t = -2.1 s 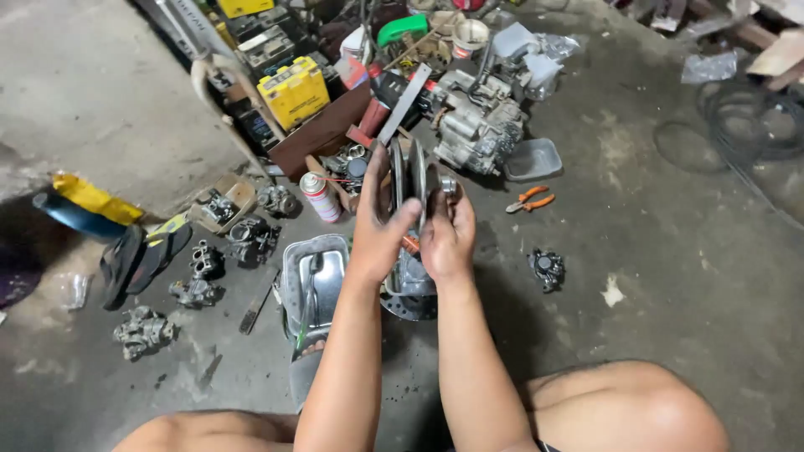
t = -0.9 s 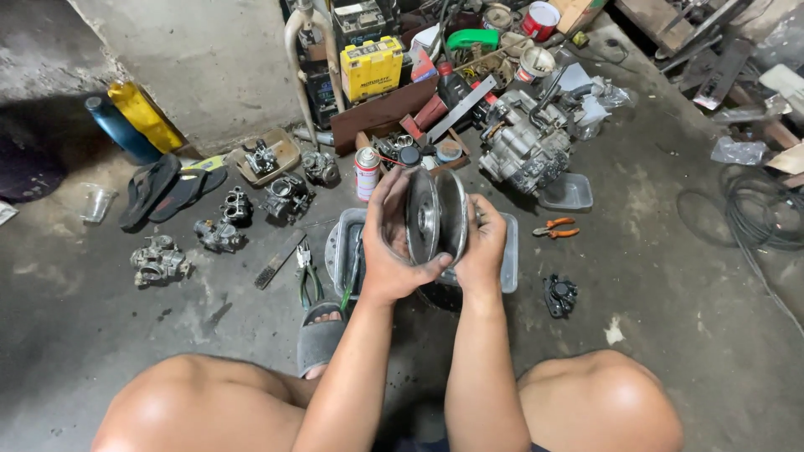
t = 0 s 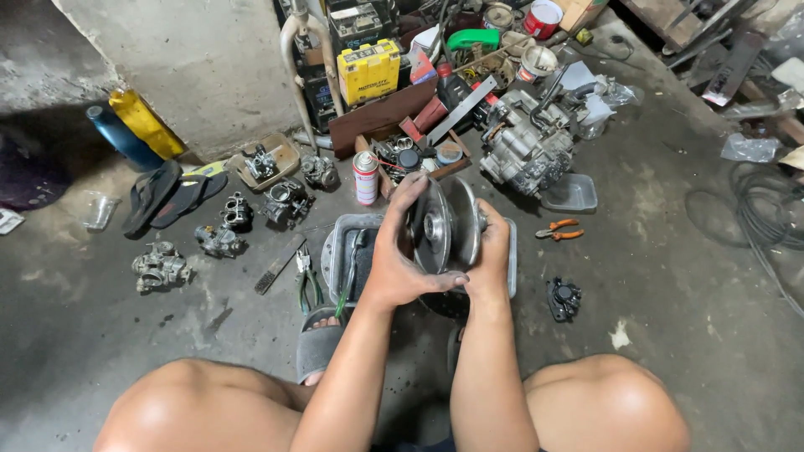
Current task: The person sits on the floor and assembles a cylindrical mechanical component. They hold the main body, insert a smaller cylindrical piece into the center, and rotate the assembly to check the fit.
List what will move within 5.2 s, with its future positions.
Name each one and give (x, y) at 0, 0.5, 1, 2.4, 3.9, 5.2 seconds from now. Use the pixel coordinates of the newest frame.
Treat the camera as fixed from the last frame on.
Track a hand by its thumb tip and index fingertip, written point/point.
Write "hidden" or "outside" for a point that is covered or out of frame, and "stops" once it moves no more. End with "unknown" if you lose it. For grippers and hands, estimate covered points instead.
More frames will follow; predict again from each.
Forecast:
metal pulley assembly with cylindrical hub: (448, 225) (440, 222) (445, 225) (445, 228) (447, 230) (409, 227)
left hand: (471, 279)/(425, 181) (462, 269)/(415, 177) (464, 273)/(418, 182) (467, 278)/(422, 182) (461, 279)/(423, 186) (346, 196)/(434, 195)
right hand: (443, 216)/(446, 221) (458, 202)/(458, 209) (461, 205)/(460, 214) (461, 208)/(459, 221) (472, 204)/(467, 220) (479, 220)/(487, 212)

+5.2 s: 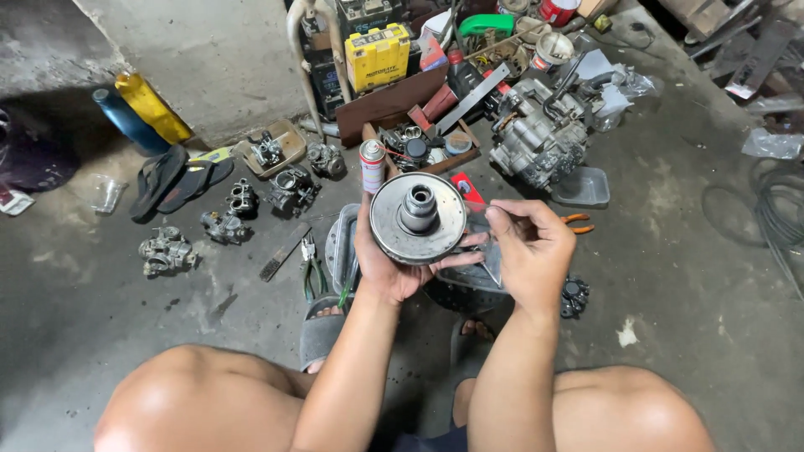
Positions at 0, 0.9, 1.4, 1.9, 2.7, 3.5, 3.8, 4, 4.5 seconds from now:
metal pulley assembly with cylindrical hub: (418, 217) (375, 210) (381, 205) (394, 200) (456, 217) (442, 205) (452, 217) (454, 221) (459, 220)
left hand: (355, 184)/(445, 185) (314, 189)/(395, 173) (321, 183)/(397, 171) (366, 178)/(357, 169) (474, 248)/(447, 166) (457, 232)/(432, 157) (469, 253)/(443, 171) (473, 259)/(447, 175) (478, 261)/(446, 170)
right hand: (491, 212)/(499, 205) (481, 208)/(481, 206) (473, 213)/(475, 207) (459, 212)/(459, 197) (466, 206)/(460, 212) (448, 190)/(445, 209) (474, 195)/(464, 221) (479, 196)/(466, 222) (461, 200)/(454, 213)

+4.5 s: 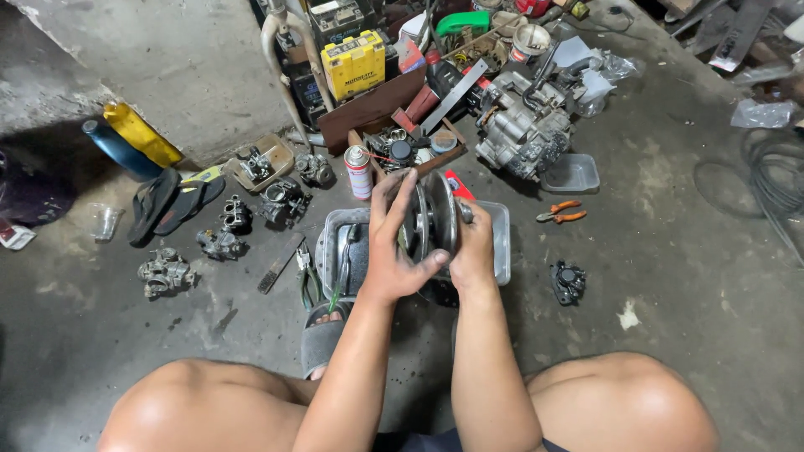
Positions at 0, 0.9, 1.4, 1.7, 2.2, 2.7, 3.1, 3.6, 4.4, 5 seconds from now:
metal pulley assembly with cylindrical hub: (435, 217) (424, 217) (434, 219) (445, 215) (473, 220) (459, 212) (440, 214) (414, 216) (411, 202) (421, 203)
left hand: (453, 256)/(414, 170) (445, 258)/(403, 176) (460, 253)/(408, 171) (489, 249)/(422, 166) (372, 273)/(367, 165) (365, 239)/(379, 160) (398, 228)/(414, 168) (358, 205)/(403, 194) (344, 184)/(410, 176) (358, 182)/(411, 179)
right hand: (438, 197)/(432, 212) (447, 191)/(440, 214) (443, 187)/(433, 208) (458, 220)/(443, 197) (449, 214)/(445, 197) (453, 208)/(457, 198) (434, 221)/(458, 202) (409, 241)/(432, 193) (470, 197)/(458, 207) (474, 189)/(460, 208)

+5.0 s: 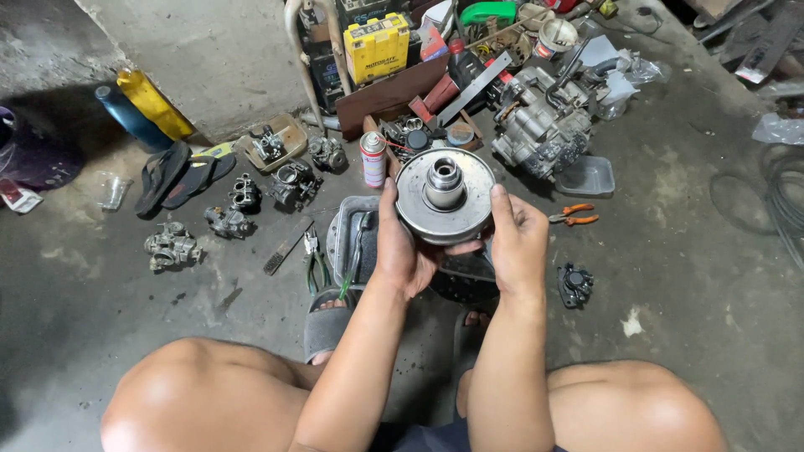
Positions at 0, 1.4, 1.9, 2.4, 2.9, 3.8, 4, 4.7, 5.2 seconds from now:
metal pulley assembly with cylindrical hub: (443, 195) (438, 203) (453, 207) (457, 217) (461, 220) (469, 227) (465, 230) (456, 228) (467, 229)
left hand: (383, 169)/(434, 170) (417, 174)/(423, 153) (432, 240)/(426, 148) (461, 265)/(426, 150) (453, 267)/(429, 151) (460, 291)/(440, 164) (457, 289)/(442, 166) (468, 285)/(439, 174) (471, 308)/(441, 158)
right hand: (500, 184)/(483, 202) (459, 232)/(462, 163) (437, 251)/(473, 163) (458, 267)/(479, 172) (456, 288)/(482, 174) (461, 303)/(486, 174) (456, 309)/(485, 176) (519, 264)/(488, 179) (464, 290)/(517, 164)

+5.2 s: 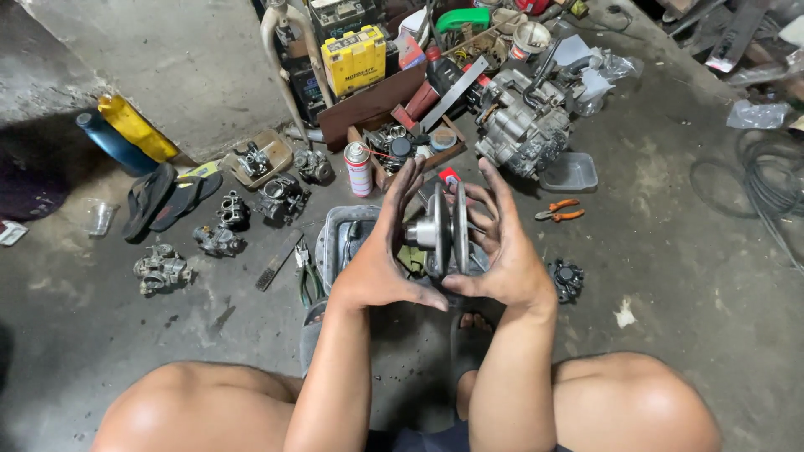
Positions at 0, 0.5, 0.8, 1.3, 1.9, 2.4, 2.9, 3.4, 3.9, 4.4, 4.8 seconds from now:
metal pulley assembly with cylindrical hub: (443, 231) (427, 236) (439, 233) (444, 230) (450, 229) (463, 206) (448, 188) (412, 189) (412, 203) (431, 205) (428, 200)
left hand: (451, 309)/(412, 163) (432, 276)/(422, 186) (445, 285)/(433, 187) (453, 281)/(432, 184) (469, 290)/(437, 179) (369, 206)/(395, 161) (452, 237)/(422, 187) (397, 194)/(392, 147) (407, 210)/(406, 155) (453, 243)/(422, 155) (448, 218)/(427, 142)
right hand: (446, 292)/(489, 164) (431, 309)/(459, 175) (431, 276)/(449, 176) (449, 266)/(456, 182) (457, 282)/(457, 179) (509, 212)/(489, 173) (503, 209)/(473, 183) (388, 241)/(421, 183) (459, 193)/(435, 176) (453, 184)/(448, 223) (453, 184)/(443, 221)

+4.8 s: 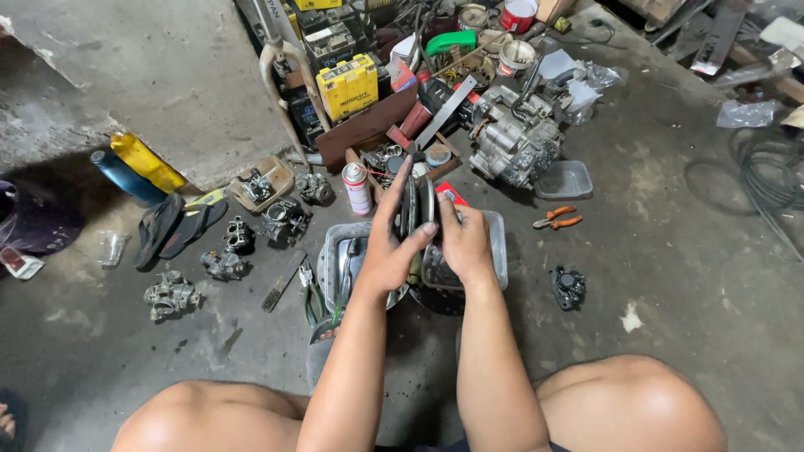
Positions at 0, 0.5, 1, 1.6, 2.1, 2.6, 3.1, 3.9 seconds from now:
metal pulley assembly with cylindrical hub: (418, 215) (411, 220) (402, 204) (395, 207) (409, 207) (419, 222) (410, 206) (414, 207)
left hand: (436, 230)/(412, 160) (429, 241)/(412, 180) (425, 212)/(392, 158) (405, 227)/(383, 162) (418, 214)/(397, 159) (438, 254)/(429, 175) (436, 211)/(403, 161) (440, 215)/(410, 159)
right hand: (442, 198)/(436, 234) (412, 249)/(419, 229) (424, 213)/(419, 220) (409, 192)/(413, 225) (432, 188)/(431, 217) (414, 253)/(412, 234) (425, 211)/(420, 217) (432, 215)/(425, 221)

